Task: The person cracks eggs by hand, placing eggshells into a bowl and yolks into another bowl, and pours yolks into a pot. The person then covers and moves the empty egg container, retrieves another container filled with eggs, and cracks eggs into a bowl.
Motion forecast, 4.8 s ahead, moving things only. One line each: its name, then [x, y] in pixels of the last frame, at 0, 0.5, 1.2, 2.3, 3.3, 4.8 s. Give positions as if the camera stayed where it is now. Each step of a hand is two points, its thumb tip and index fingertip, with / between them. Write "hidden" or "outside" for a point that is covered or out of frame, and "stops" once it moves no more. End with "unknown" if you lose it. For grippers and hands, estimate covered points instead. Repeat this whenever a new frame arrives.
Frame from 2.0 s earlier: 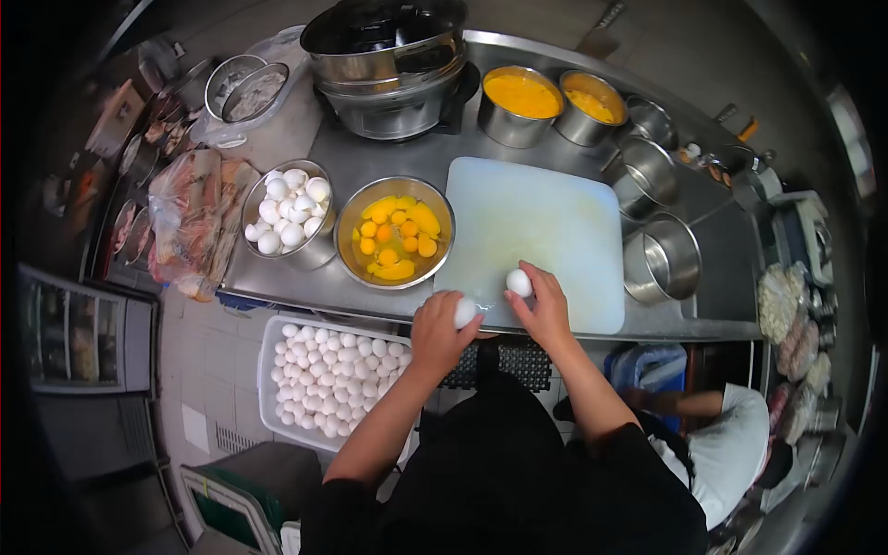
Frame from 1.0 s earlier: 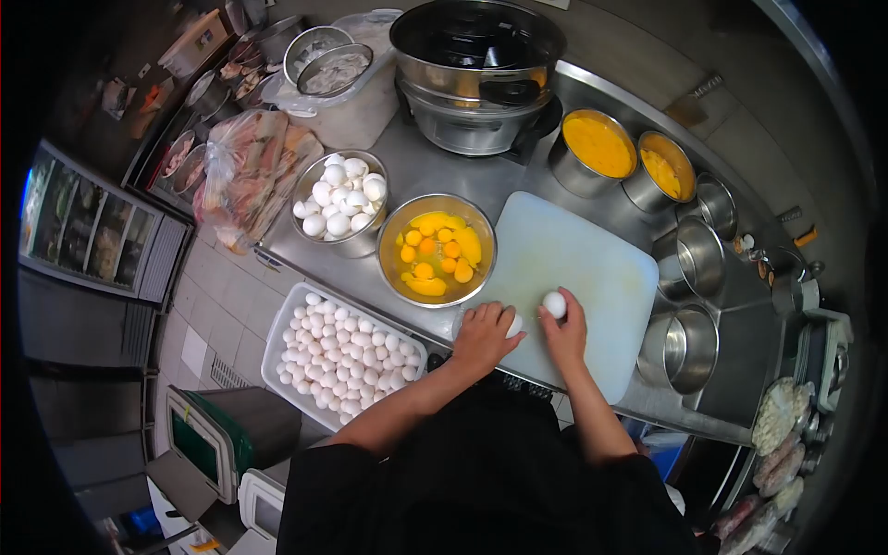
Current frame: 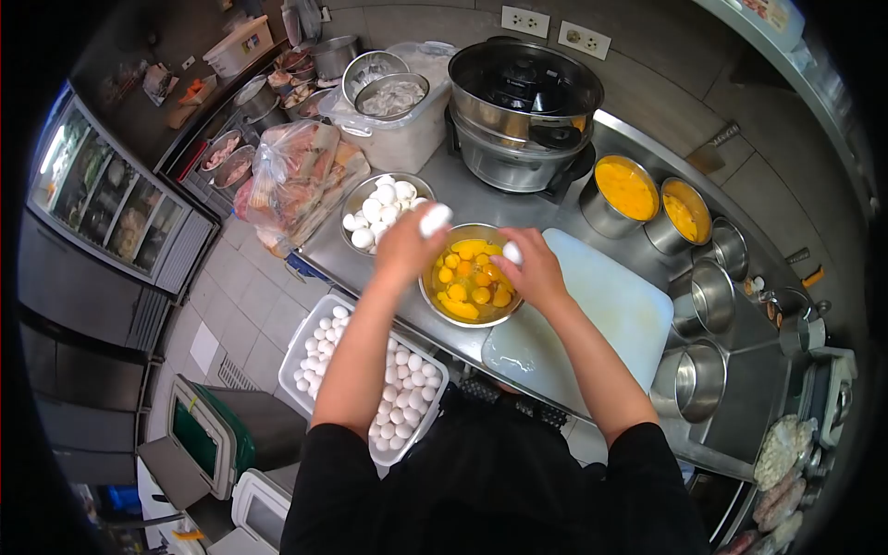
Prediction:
white egg: [513, 253] [475, 265] [415, 194] hidden hidden hidden
white egg: hidden hidden hidden hidden [488, 357] [470, 267]
white egg: hidden hidden hidden hidden [543, 367] [506, 260]
left hand: [447, 227]/[430, 201] [477, 277]/[480, 246] [407, 212]/[409, 177] [394, 369]/[391, 361] [500, 367]/[491, 339] [486, 277]/[480, 249]
right hand: [498, 255]/[502, 229] [479, 239]/[467, 260] [406, 190]/[416, 172] [404, 397]/[400, 391] [533, 374]/[548, 352] [492, 271]/[485, 247]

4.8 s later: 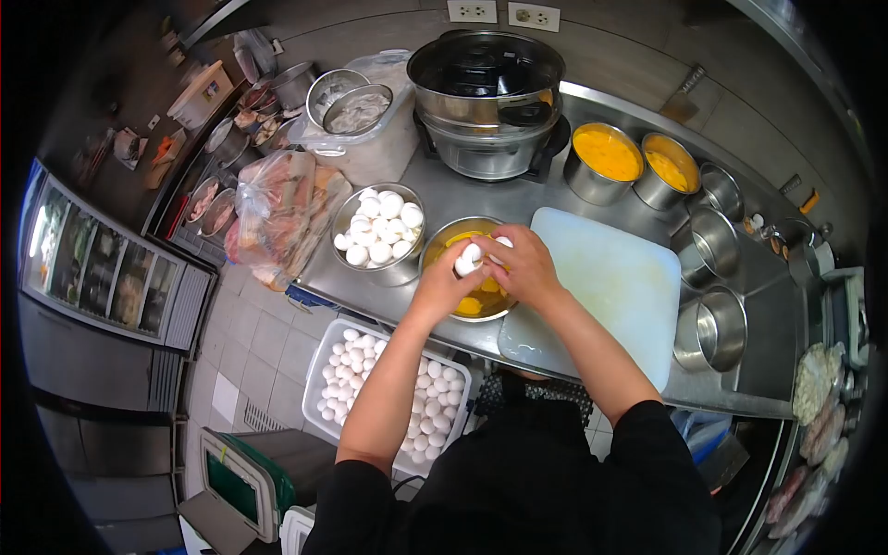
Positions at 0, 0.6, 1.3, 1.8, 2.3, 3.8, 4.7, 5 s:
stainless steel pot: [379, 232] [379, 232] [379, 232] [379, 232] [379, 232] [236, 467] [220, 475] [269, 396]
white egg: [468, 259] [371, 206] hidden hidden hidden hidden hidden hidden
white egg: [502, 246] [491, 263] [471, 264] [387, 200] hidden hidden hidden hidden
left hand: [486, 266]/[474, 240] [385, 205]/[367, 194] [471, 275]/[474, 247] [383, 218]/[383, 184] [378, 285]/[364, 270] [243, 512]/[236, 514] [219, 505]/[225, 495] [260, 444]/[247, 441]
right hand: [490, 259]/[479, 236] [496, 239]/[484, 252] [471, 247]/[479, 252] [383, 201]/[385, 179] [449, 312]/[448, 298] [220, 453]/[220, 442] [336, 450]/[348, 442] [348, 433]/[353, 422]

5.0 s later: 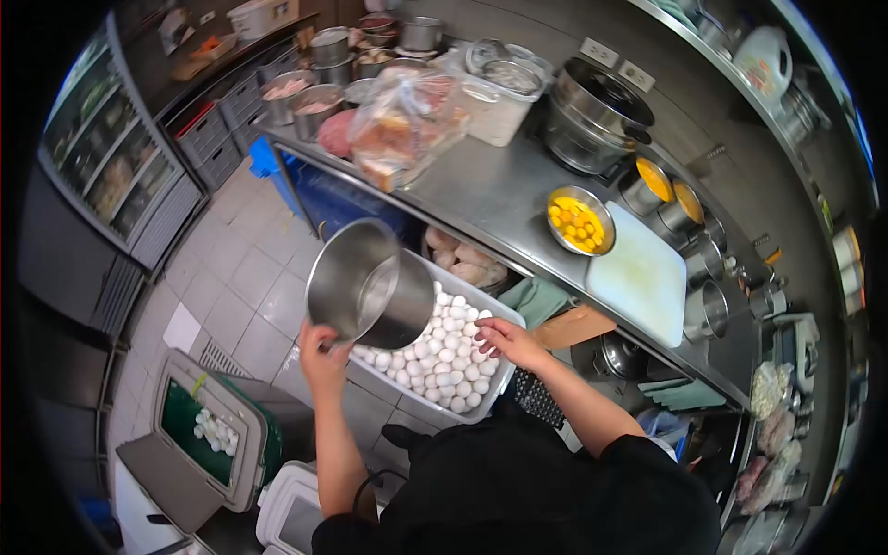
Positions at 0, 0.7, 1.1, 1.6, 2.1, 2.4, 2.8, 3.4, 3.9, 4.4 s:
stainless steel pot: [369, 286] [526, 162] stops
white egg: hidden hidden hidden [454, 329] [595, 295] [603, 288] [582, 231] [545, 165] [507, 165] [507, 165]
white egg: hidden hidden hidden hidden [623, 303] [622, 296] [590, 239] [580, 220] [567, 224] [567, 214]
left hand: [351, 340]/[333, 333] [541, 190]/[527, 174] [471, 312]/[475, 296] [480, 307]/[474, 301] [627, 286]/[619, 269] [631, 282]/[628, 266] [622, 211]/[621, 220] [603, 162]/[580, 157] [602, 188]/[590, 173] [609, 207]/[609, 191]
right hand: [484, 327]/[476, 323] [561, 348]/[554, 346] [485, 316]/[480, 302] [498, 327]/[496, 315] [639, 291]/[647, 277] [644, 283]/[654, 267] [625, 225]/[622, 213] [613, 201]/[614, 194] [611, 194]/[597, 204] [604, 192]/[600, 199]

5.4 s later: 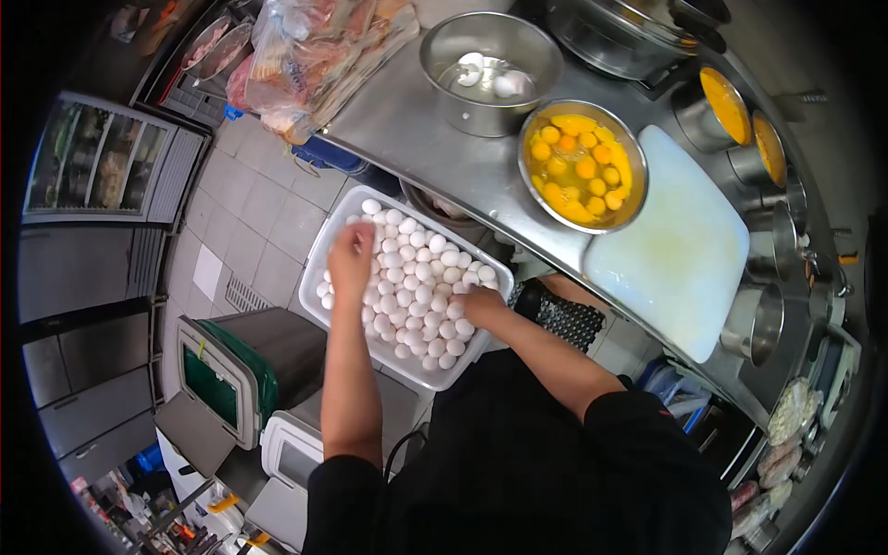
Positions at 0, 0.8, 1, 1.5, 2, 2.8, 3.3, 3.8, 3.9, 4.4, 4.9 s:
white egg: hidden [450, 289] [545, 287] [623, 229] [569, 167] [503, 68] [468, 91] stops
white egg: hidden [514, 326] [614, 304] [658, 243] [588, 171] [578, 160] [573, 140] [464, 70] stops
left hand: [369, 229]/[366, 225] [463, 291]/[466, 278] [584, 308]/[577, 278] [674, 247]/[658, 228] [624, 155]/[621, 170] [570, 74]/[539, 27] [608, 159]/[620, 128] [409, 64]/[394, 38] [379, 162]/[374, 158] [429, 297]/[432, 283] [549, 312]/[548, 296]
right hand: [457, 303]/[451, 293] [518, 320]/[510, 312] [634, 319]/[634, 292] [695, 255]/[705, 239] [627, 183]/[627, 156] [640, 140]/[612, 154] [620, 133]/[629, 134] [522, 191]/[519, 160] [485, 278]/[483, 260] [478, 298]/[478, 290] [623, 335]/[633, 309]

